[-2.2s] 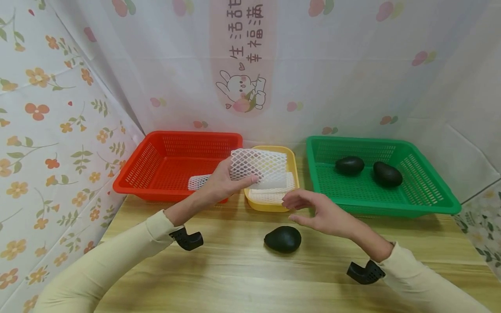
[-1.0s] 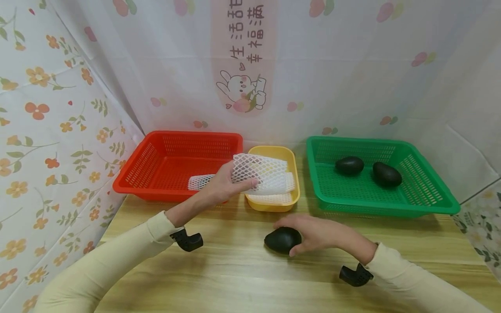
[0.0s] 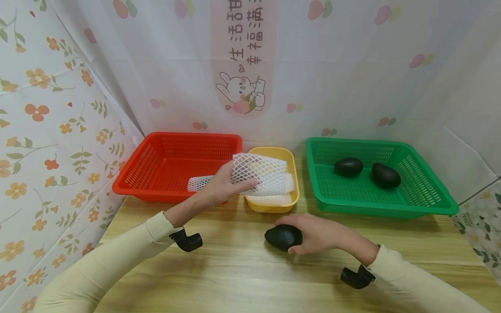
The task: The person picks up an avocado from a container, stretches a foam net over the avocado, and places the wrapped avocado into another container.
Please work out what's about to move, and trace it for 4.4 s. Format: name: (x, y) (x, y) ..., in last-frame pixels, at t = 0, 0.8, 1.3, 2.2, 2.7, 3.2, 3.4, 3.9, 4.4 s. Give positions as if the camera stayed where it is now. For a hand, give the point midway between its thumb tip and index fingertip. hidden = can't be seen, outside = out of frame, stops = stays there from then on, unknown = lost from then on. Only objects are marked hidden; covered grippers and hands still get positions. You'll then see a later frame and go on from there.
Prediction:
dark avocado: (283, 237) (296, 206) (304, 196) (307, 180) (302, 178) (293, 180) (289, 179) (283, 178) (273, 177)
left hand: (257, 172) (257, 172) (257, 172) (257, 171) (258, 172) (263, 175) (264, 176) (265, 177) (266, 180)
right hand: (284, 239) (298, 209) (306, 197) (311, 183) (306, 179) (300, 177) (297, 177) (292, 174) (286, 179)

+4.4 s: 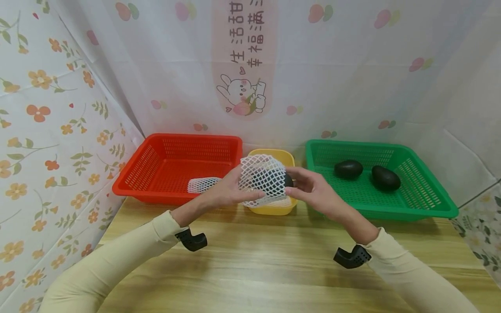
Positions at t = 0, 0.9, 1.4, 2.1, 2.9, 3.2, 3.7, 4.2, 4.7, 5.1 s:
dark avocado: (273, 179) (263, 178) (259, 179) (256, 178) (264, 177) (265, 176) (274, 175) (272, 176) (270, 178) (268, 181)
white foam net: (262, 179) (263, 177) (261, 179) (260, 177) (264, 175) (265, 175) (271, 174) (271, 176) (269, 178) (267, 181)
left hand: (267, 181) (269, 181) (267, 183) (263, 181) (266, 181) (264, 178) (257, 169) (264, 178) (264, 171) (275, 186)
right hand: (286, 181) (280, 184) (277, 187) (290, 184) (267, 179) (269, 177) (279, 175) (278, 177) (276, 180) (269, 182)

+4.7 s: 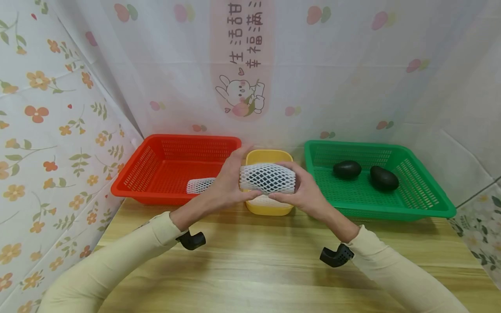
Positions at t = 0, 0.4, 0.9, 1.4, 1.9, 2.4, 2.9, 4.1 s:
dark avocado: (269, 178) (267, 182) (267, 187) (265, 193) (244, 183) (233, 178) (216, 170) (171, 170)
white foam net: (268, 178) (266, 182) (267, 187) (265, 193) (246, 183) (234, 177) (218, 170) (172, 170)
left hand: (263, 171) (274, 186) (273, 191) (272, 195) (251, 186) (240, 180) (223, 173) (178, 173)
right hand: (275, 181) (268, 182) (266, 188) (267, 194) (289, 192) (305, 189) (324, 183) (368, 174)

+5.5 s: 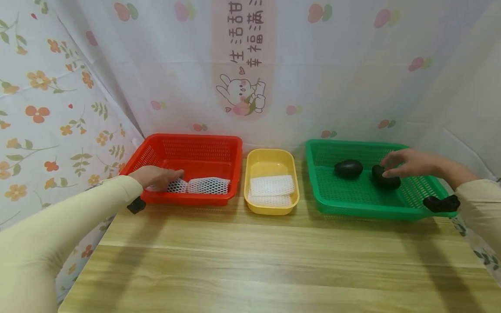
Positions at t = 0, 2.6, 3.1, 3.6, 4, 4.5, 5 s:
dark avocado: (385, 177) hidden hidden hidden (368, 163) (341, 163) (313, 183)
left hand: (180, 181) (263, 209) stops

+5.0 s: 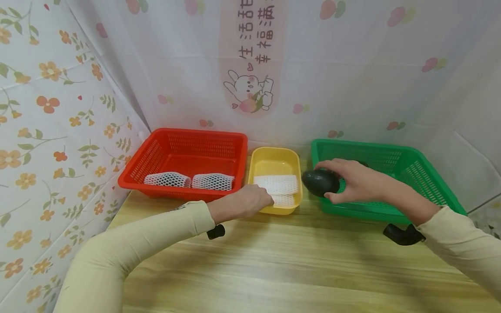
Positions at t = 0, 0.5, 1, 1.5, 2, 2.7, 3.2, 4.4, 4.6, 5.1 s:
dark avocado: (321, 183) (310, 190) (306, 202) (297, 225) (290, 237) stops
white foam net: (276, 184) (276, 184) (276, 184) (276, 184) (276, 184) (276, 184) (276, 184) (283, 188) (283, 187) (287, 177)
left hand: (268, 207) (267, 207) (266, 207) (267, 208) (267, 208) (268, 208) (278, 196) (286, 187) (286, 186) (288, 178)
right hand: (323, 184) (313, 191) (309, 203) (301, 225) (293, 238) (291, 242) stops

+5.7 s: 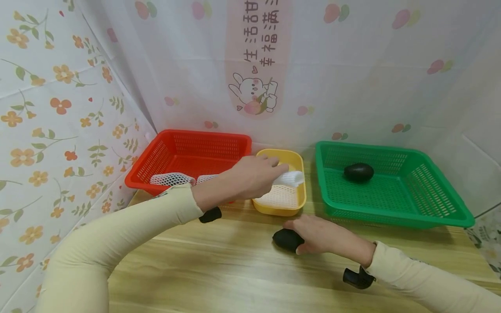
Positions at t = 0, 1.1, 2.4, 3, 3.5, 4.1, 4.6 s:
dark avocado: (290, 240) (291, 239) (295, 231) stops
white foam net: (284, 179) (236, 183) (253, 181) (262, 174) (268, 171) (273, 168) (273, 165)
left hand: (280, 178) (236, 189) (252, 185) (265, 175) (269, 170) (271, 165) (253, 169)
right hand: (294, 244) (293, 241) (274, 189) (280, 178) (278, 177) (281, 173) (287, 171)

